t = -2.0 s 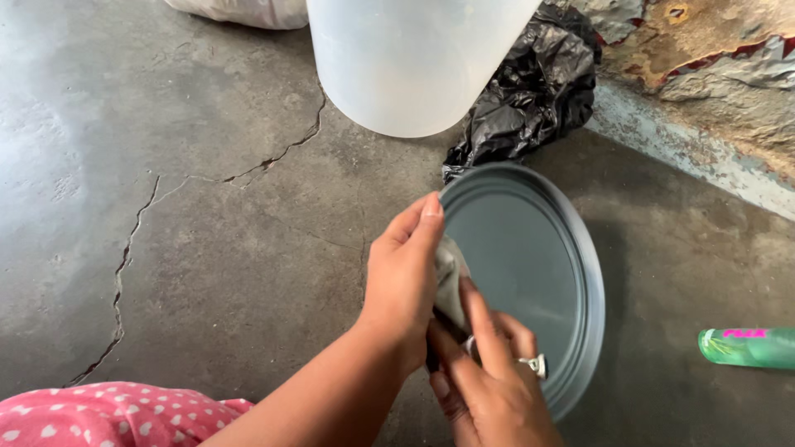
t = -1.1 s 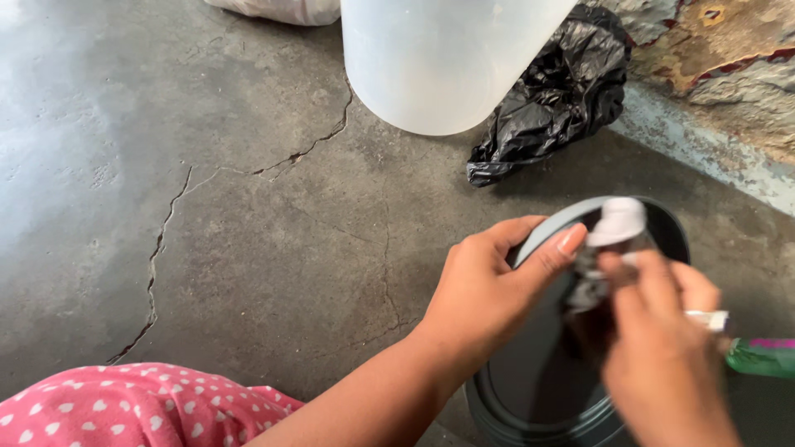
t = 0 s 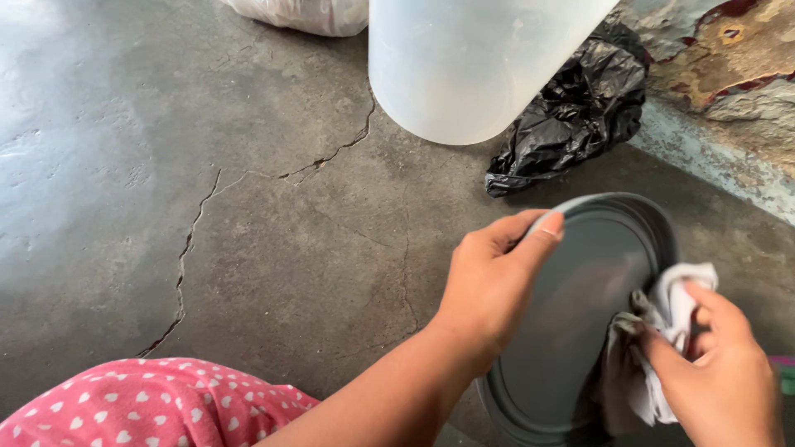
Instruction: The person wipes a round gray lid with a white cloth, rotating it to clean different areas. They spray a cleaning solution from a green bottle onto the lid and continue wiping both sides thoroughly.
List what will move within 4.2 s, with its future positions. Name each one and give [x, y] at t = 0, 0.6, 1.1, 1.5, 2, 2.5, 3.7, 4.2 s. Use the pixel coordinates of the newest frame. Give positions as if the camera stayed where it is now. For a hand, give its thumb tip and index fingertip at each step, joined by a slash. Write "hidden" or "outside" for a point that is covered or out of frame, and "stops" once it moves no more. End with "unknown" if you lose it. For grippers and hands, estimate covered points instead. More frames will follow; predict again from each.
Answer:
round gray lid: [575, 318] [571, 300] [549, 313] [551, 313] [548, 314] [562, 308] [534, 315] [537, 314]
white cloth: [656, 341] [572, 319] [625, 334] [699, 343] [572, 318] [500, 308] [486, 317] [474, 316]
left hand: [554, 225]/[563, 228] [508, 220]/[521, 218] [501, 214]/[505, 219] [496, 215]/[498, 221] [494, 212]/[496, 219] [486, 215]/[498, 221] [462, 227]/[472, 230] [464, 226]/[472, 233]
right hand: [644, 335]/[686, 292] [517, 423]/[494, 398] [663, 405]/[651, 396] [716, 318]/[726, 301] [599, 350]/[595, 292] [492, 390]/[490, 328] [491, 379]/[474, 326] [472, 378]/[469, 332]

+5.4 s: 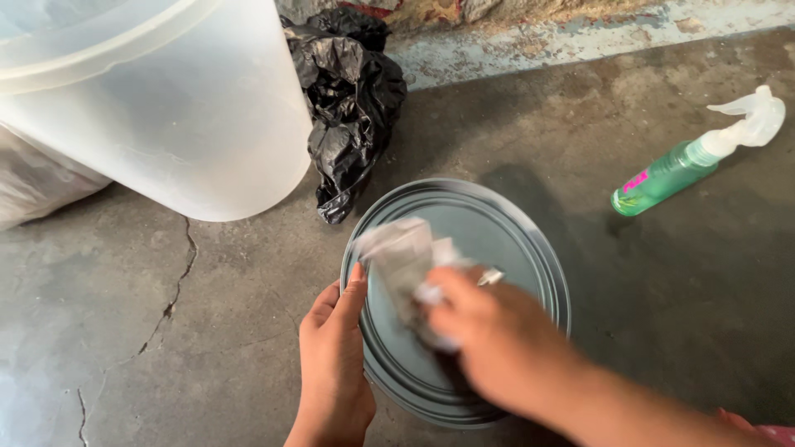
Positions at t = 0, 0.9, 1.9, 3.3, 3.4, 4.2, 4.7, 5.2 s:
round gray lid: [455, 302] [430, 291] [447, 267] [445, 273] [445, 273] [429, 303] stops
white cloth: [412, 273] [474, 273] [490, 263] [455, 323] [449, 311] [434, 298] [448, 307] [496, 265]
left hand: [355, 275]/[371, 274] [367, 292]/[346, 277] [388, 312]/[339, 248] [344, 277]/[337, 261] [341, 277]/[335, 259] [322, 270]/[327, 256] [320, 271]/[334, 264] [326, 266]/[342, 262]
right hand: [462, 331]/[438, 320] [485, 361]/[433, 273] [479, 351]/[472, 243] [466, 357]/[395, 337] [479, 331]/[406, 313] [463, 355]/[406, 303] [464, 349]/[422, 326] [498, 271]/[488, 240]

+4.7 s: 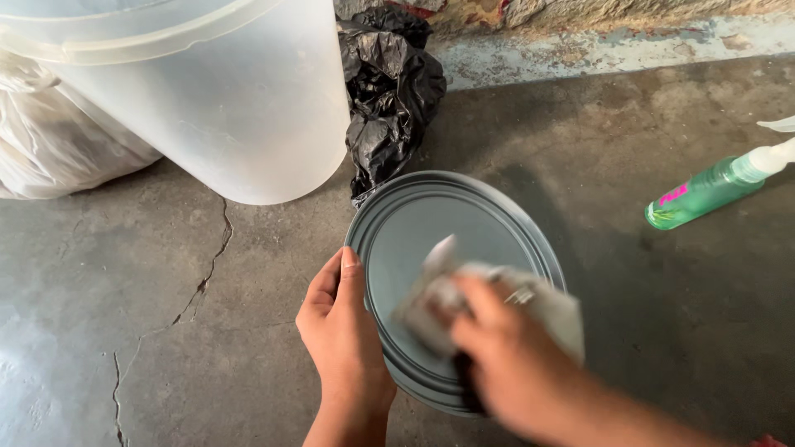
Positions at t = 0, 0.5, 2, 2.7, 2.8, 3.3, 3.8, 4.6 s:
white cloth: [472, 300] [521, 262] [465, 264] [489, 245] [495, 239] [506, 246] [418, 266] [496, 323]
left hand: [348, 255]/[360, 249] [354, 250]/[368, 247] [347, 266]/[360, 265] [384, 286]/[359, 269] [393, 287]/[374, 267] [425, 337]/[452, 253] [395, 270]/[373, 231] [504, 348]/[462, 263]
right hand: [485, 343]/[445, 317] [523, 269]/[514, 237] [563, 226]/[563, 194] [576, 225]/[581, 206] [588, 207]/[596, 200] [587, 195]/[573, 186] [493, 319]/[464, 310] [502, 335]/[493, 299]

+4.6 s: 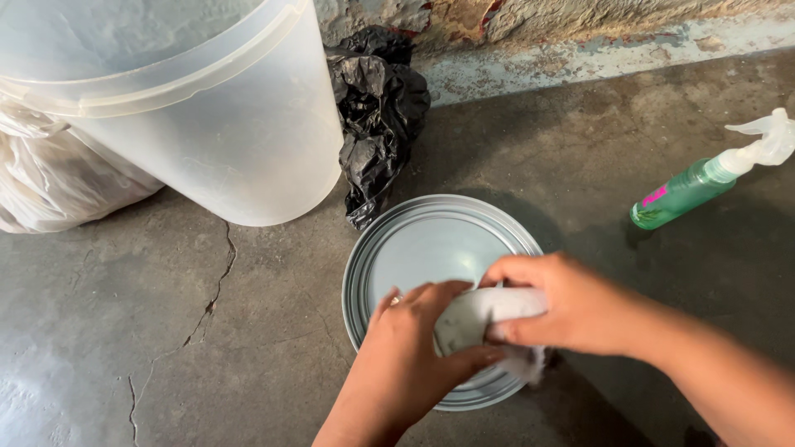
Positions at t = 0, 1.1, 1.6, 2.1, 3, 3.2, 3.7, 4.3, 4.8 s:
round gray lid: [450, 300] [450, 300] [450, 300] [455, 291] [509, 317] [502, 323] [506, 314] [497, 337] [508, 330]
white cloth: [491, 323] [455, 301] [479, 297] [458, 268] [453, 244] [476, 225] [503, 212] [456, 255] [469, 256]
left hand: [498, 347]/[455, 267] [405, 315]/[434, 296] [375, 294]/[327, 280] [369, 259]/[359, 246] [422, 271]/[432, 234] [426, 270]/[441, 235] [440, 277]/[437, 238] [413, 273]/[437, 261] [432, 342]/[435, 244]
right hand: [497, 334]/[488, 300] [529, 293]/[490, 258] [498, 287]/[506, 249] [485, 308]/[453, 265] [480, 284]/[453, 265] [505, 262]/[466, 232] [527, 247]/[499, 211] [471, 306]/[435, 299] [485, 302]/[439, 290]

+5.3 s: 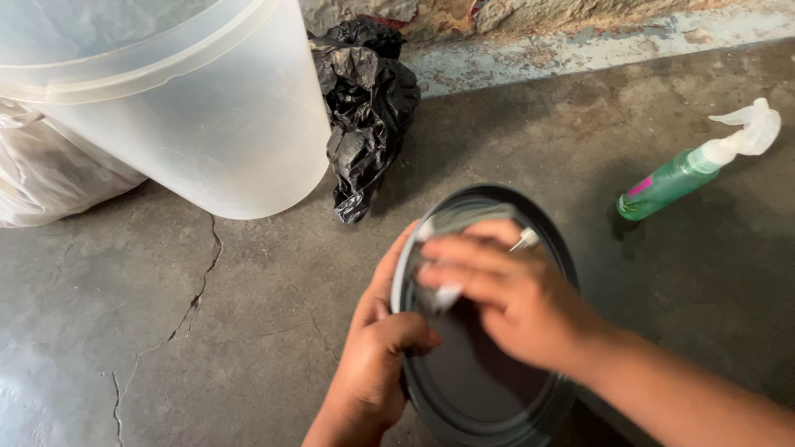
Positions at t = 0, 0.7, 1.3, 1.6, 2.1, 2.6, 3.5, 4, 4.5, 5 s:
round gray lid: [487, 318] [453, 313] [441, 289] [366, 267] [370, 268] [390, 241] [385, 246] [384, 251] [408, 250] [420, 257]
white cloth: [445, 258] [415, 282] [417, 249] [460, 221] [450, 251] [434, 284] [417, 296] [443, 268] [479, 256] [480, 261]
left hand: [422, 332]/[418, 229] [344, 250]/[412, 252] [379, 281]/[380, 237] [301, 277]/[307, 241] [277, 265]/[288, 237] [315, 256]/[298, 222] [311, 260]/[287, 223] [310, 262]/[285, 228] [323, 261]/[303, 224] [320, 270]/[296, 232]
right hand: [482, 291]/[429, 271] [417, 345]/[377, 333] [437, 289]/[412, 219] [501, 252]/[446, 206] [464, 283]/[440, 252] [454, 329]/[443, 283] [471, 336]/[455, 296] [486, 310]/[480, 283] [493, 285]/[505, 260] [500, 290]/[498, 263]

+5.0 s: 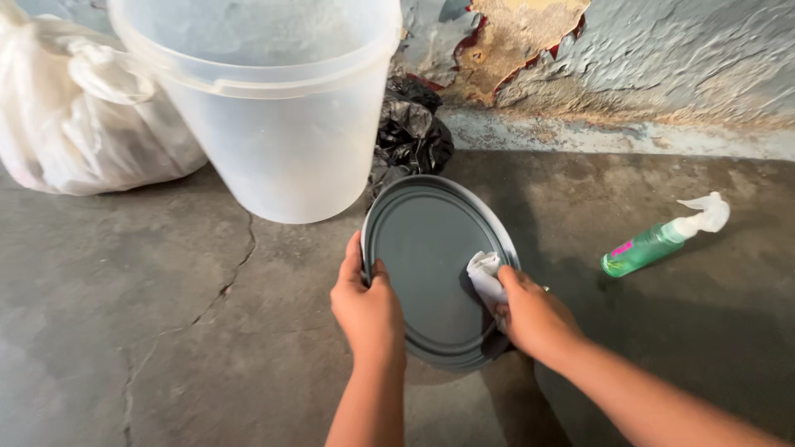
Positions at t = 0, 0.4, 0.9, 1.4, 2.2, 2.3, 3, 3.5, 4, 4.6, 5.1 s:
round gray lid: [441, 271] [458, 283] [453, 268] [452, 258] [452, 261] [453, 265] [452, 263] [434, 255] [427, 264] [430, 268] [436, 267]
white cloth: [488, 281] [501, 283] [493, 265] [499, 269] [472, 299] [471, 299] [495, 260] [483, 247] [475, 271] [486, 276] [487, 275]
left hand: [379, 263]/[362, 231] [392, 282]/[369, 246] [387, 288]/[366, 246] [387, 241]/[374, 218] [388, 231]/[384, 218] [388, 232]/[387, 220] [389, 234]/[385, 224] [348, 219]/[376, 239] [344, 224]/[364, 231] [348, 228]/[372, 240] [354, 224]/[371, 236]
right hand: [502, 305]/[503, 284] [523, 310]/[513, 274] [525, 294]/[514, 264] [519, 306]/[518, 279] [486, 350]/[491, 338] [488, 349]/[489, 329] [509, 311]/[495, 246] [487, 278]/[479, 259] [474, 275]/[476, 282] [476, 280]/[472, 247] [496, 294]/[472, 263]

